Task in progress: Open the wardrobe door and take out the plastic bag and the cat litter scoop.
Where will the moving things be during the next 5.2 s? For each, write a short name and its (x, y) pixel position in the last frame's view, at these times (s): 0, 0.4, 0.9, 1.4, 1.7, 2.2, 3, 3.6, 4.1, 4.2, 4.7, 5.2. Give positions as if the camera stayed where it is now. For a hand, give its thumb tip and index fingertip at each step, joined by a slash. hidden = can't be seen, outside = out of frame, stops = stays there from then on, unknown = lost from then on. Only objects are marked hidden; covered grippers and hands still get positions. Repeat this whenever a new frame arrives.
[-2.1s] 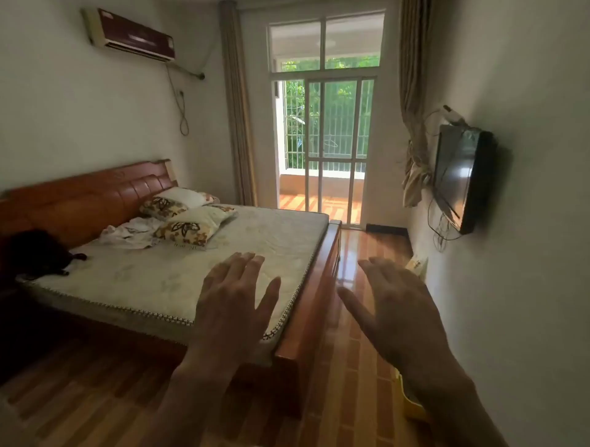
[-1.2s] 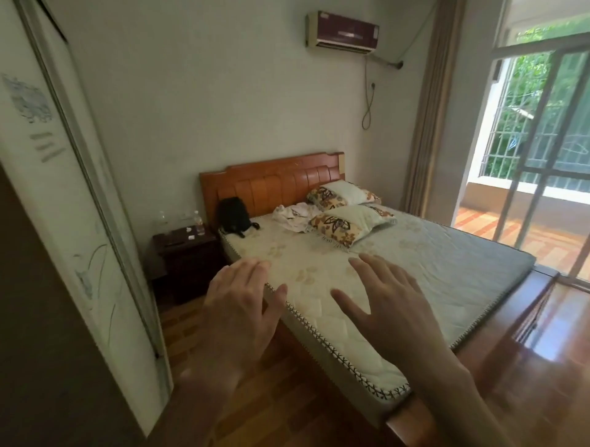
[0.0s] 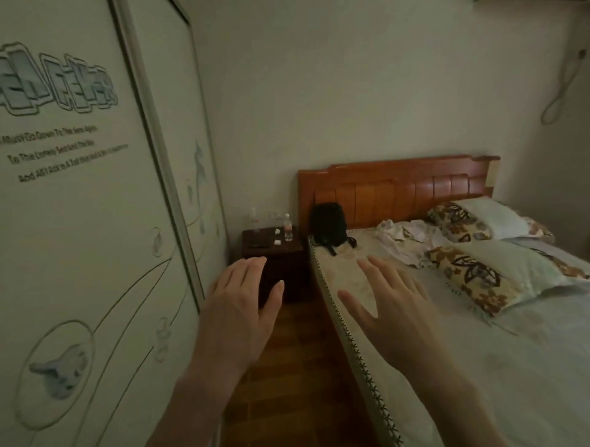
white sliding wardrobe door with Sea Fever print: (88, 240) (88, 240) (88, 240) (88, 240) (88, 240) (88, 240) outside outside outside outside (17, 196) (36, 194)
left hand: (279, 283)/(264, 262) (289, 230)/(271, 223) (248, 208)/(231, 206) (196, 204)/(180, 201) (170, 205)/(150, 205) (138, 208)/(110, 212) (16, 267)/outside (7, 280)/outside (41, 255)/outside (49, 250)/(2, 231) (74, 238)/(39, 216) (90, 229)/(64, 208)
right hand: (340, 293)/(358, 257) (334, 231)/(338, 210) (281, 207)/(282, 191) (223, 193)/(218, 185) (189, 197)/(183, 187) (157, 199)/(140, 197) (55, 249)/(39, 203) (44, 260)/(33, 210) (68, 241)/(59, 198) (73, 237)/(66, 195) (97, 220)/(91, 183) (116, 207)/(109, 176)

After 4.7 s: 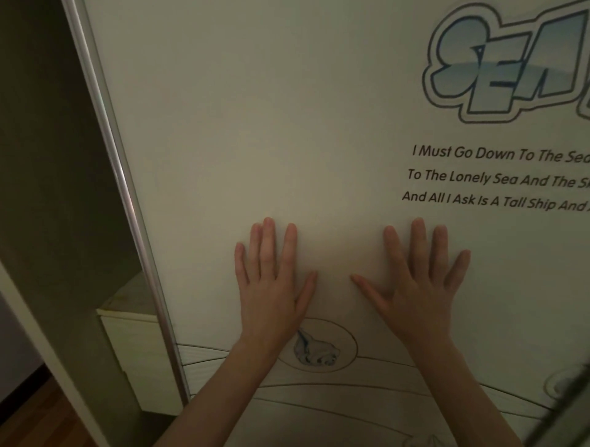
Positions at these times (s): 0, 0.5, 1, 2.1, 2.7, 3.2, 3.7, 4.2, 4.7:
white sliding wardrobe door with Sea Fever print: (387, 203) (418, 210) (461, 209) (521, 216) (543, 226) (567, 234) outside outside hidden
left hand: (308, 267)/(283, 227) (340, 274)/(323, 235) (343, 280)/(324, 240) (396, 291)/(389, 248) (444, 305)/(445, 259) (448, 307)/(445, 260) (486, 316)/(485, 262) (428, 306)/(410, 268) (285, 294)/(275, 274)
right hand: (360, 271)/(397, 228) (407, 278)/(447, 235) (414, 283)/(438, 241) (459, 289)/(489, 250) (483, 299)/(500, 258) (500, 303)/(525, 264) (531, 307)/(568, 268) (492, 299)/(509, 259) (316, 286)/(330, 261)

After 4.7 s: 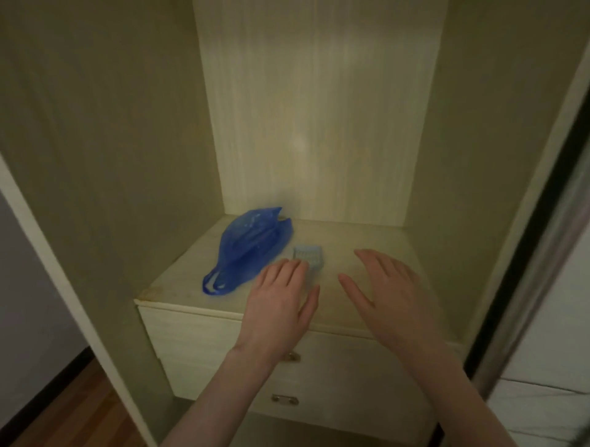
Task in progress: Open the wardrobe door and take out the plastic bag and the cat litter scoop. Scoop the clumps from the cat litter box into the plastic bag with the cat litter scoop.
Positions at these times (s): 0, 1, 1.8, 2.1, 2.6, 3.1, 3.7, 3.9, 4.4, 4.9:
blue plastic bag: (249, 247) (246, 245) (248, 244) (241, 244) (224, 259) (159, 357) outside outside outside outside
gray-blue slotted litter scoop: (308, 259) (302, 258) (305, 262) (302, 248) (281, 243) (202, 301) outside outside outside outside
left hand: (314, 286)/(303, 267) (219, 274)/(202, 277) (240, 287)/(238, 292) (234, 282)/(227, 291) (202, 279)/(199, 298) (95, 391)/(91, 432) outside outside outside outside
right hand: (346, 278)/(359, 253) (291, 268)/(309, 268) (313, 277)/(316, 276) (305, 271)/(310, 267) (285, 258)/(291, 264) (220, 319)/(226, 329) outside outside outside outside

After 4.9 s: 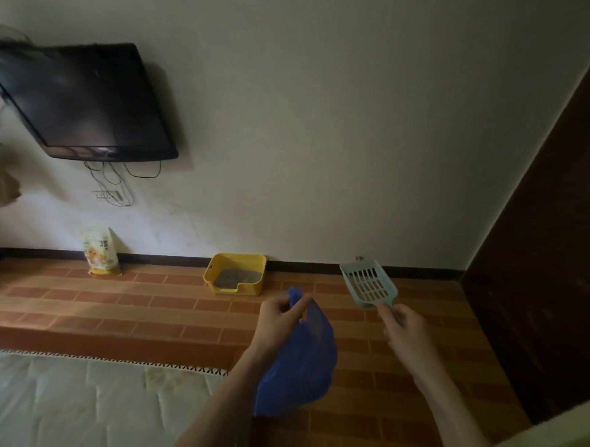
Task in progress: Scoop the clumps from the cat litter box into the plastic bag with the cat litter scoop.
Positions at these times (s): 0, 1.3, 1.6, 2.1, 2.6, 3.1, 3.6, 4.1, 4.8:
blue plastic bag: (300, 359) (259, 248) (242, 236) (226, 221) (220, 213) (213, 225) (208, 256) (218, 270) (219, 271)
gray-blue slotted litter scoop: (370, 285) (275, 201) (253, 191) (230, 180) (212, 189) (199, 208) (205, 239) (219, 250) (234, 243)
left hand: (309, 298)/(304, 318) (248, 225)/(250, 240) (232, 219)/(236, 225) (215, 207)/(221, 213) (209, 204)/(214, 214) (207, 217)/(212, 221) (212, 250)/(214, 244) (199, 284)/(207, 282) (181, 293)/(188, 292)
right hand: (377, 304)/(375, 310) (284, 207)/(286, 216) (261, 197)/(265, 201) (238, 185)/(242, 187) (221, 192)/(224, 196) (207, 210)/(206, 215) (211, 241)/(213, 245) (225, 252)/(229, 256) (239, 246)/(242, 248)

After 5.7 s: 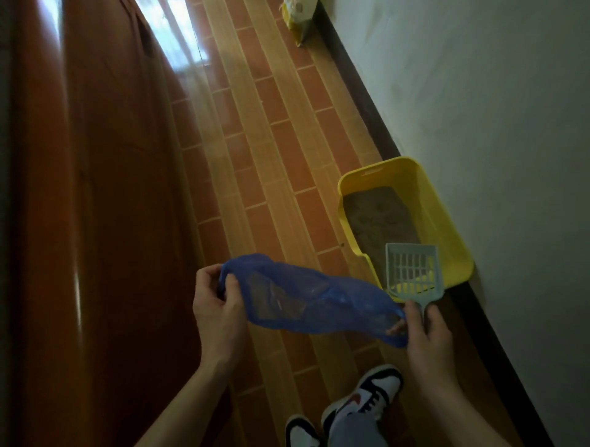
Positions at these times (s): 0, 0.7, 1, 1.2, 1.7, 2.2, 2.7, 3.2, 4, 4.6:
blue plastic bag: (309, 300) (319, 325) (308, 286) (310, 279) (304, 275) (314, 280) (320, 278) (326, 269) (311, 265) (309, 281)
gray-blue slotted litter scoop: (414, 275) (402, 263) (393, 225) (383, 217) (378, 220) (375, 225) (375, 229) (373, 227) (370, 222) (322, 256)
left hand: (234, 270)/(235, 266) (281, 246)/(291, 237) (307, 229)/(317, 218) (317, 219)/(325, 217) (314, 206)/(313, 214) (303, 203)/(309, 206) (307, 203)/(311, 206) (313, 195)/(323, 192) (315, 202)/(318, 204) (310, 203)/(316, 194)
right hand: (409, 302)/(402, 319) (403, 283)/(400, 293) (394, 237)/(394, 248) (386, 227)/(388, 233) (382, 230)/(386, 231) (377, 233)/(379, 238) (377, 237)/(376, 243) (376, 236)/(373, 241) (375, 232)/(372, 240) (341, 262)/(341, 268)

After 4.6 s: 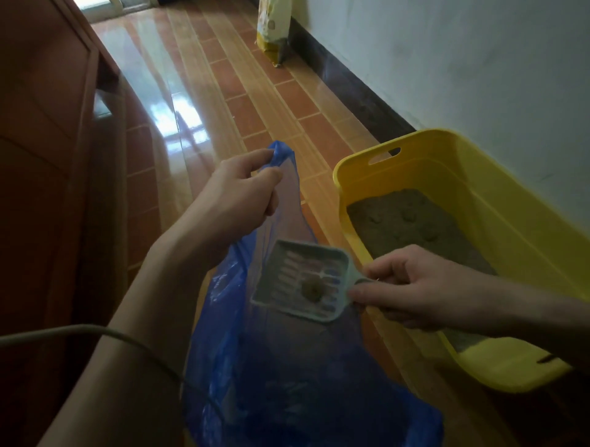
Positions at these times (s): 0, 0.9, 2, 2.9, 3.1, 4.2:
blue plastic bag: (286, 350) (267, 353) (309, 344) (309, 327) (309, 327) (311, 338)
gray-blue slotted litter scoop: (307, 282) (287, 301) (400, 212) (387, 212) (378, 209) (392, 208)
left hand: (271, 169)/(284, 158) (271, 187)/(286, 176) (299, 180)/(306, 203) (310, 186)/(315, 208) stops
right hand: (353, 289)/(357, 310) (310, 321)/(309, 309) (420, 228)/(420, 233) (393, 222)/(396, 227) (384, 218)/(386, 226) (404, 224)/(397, 236)

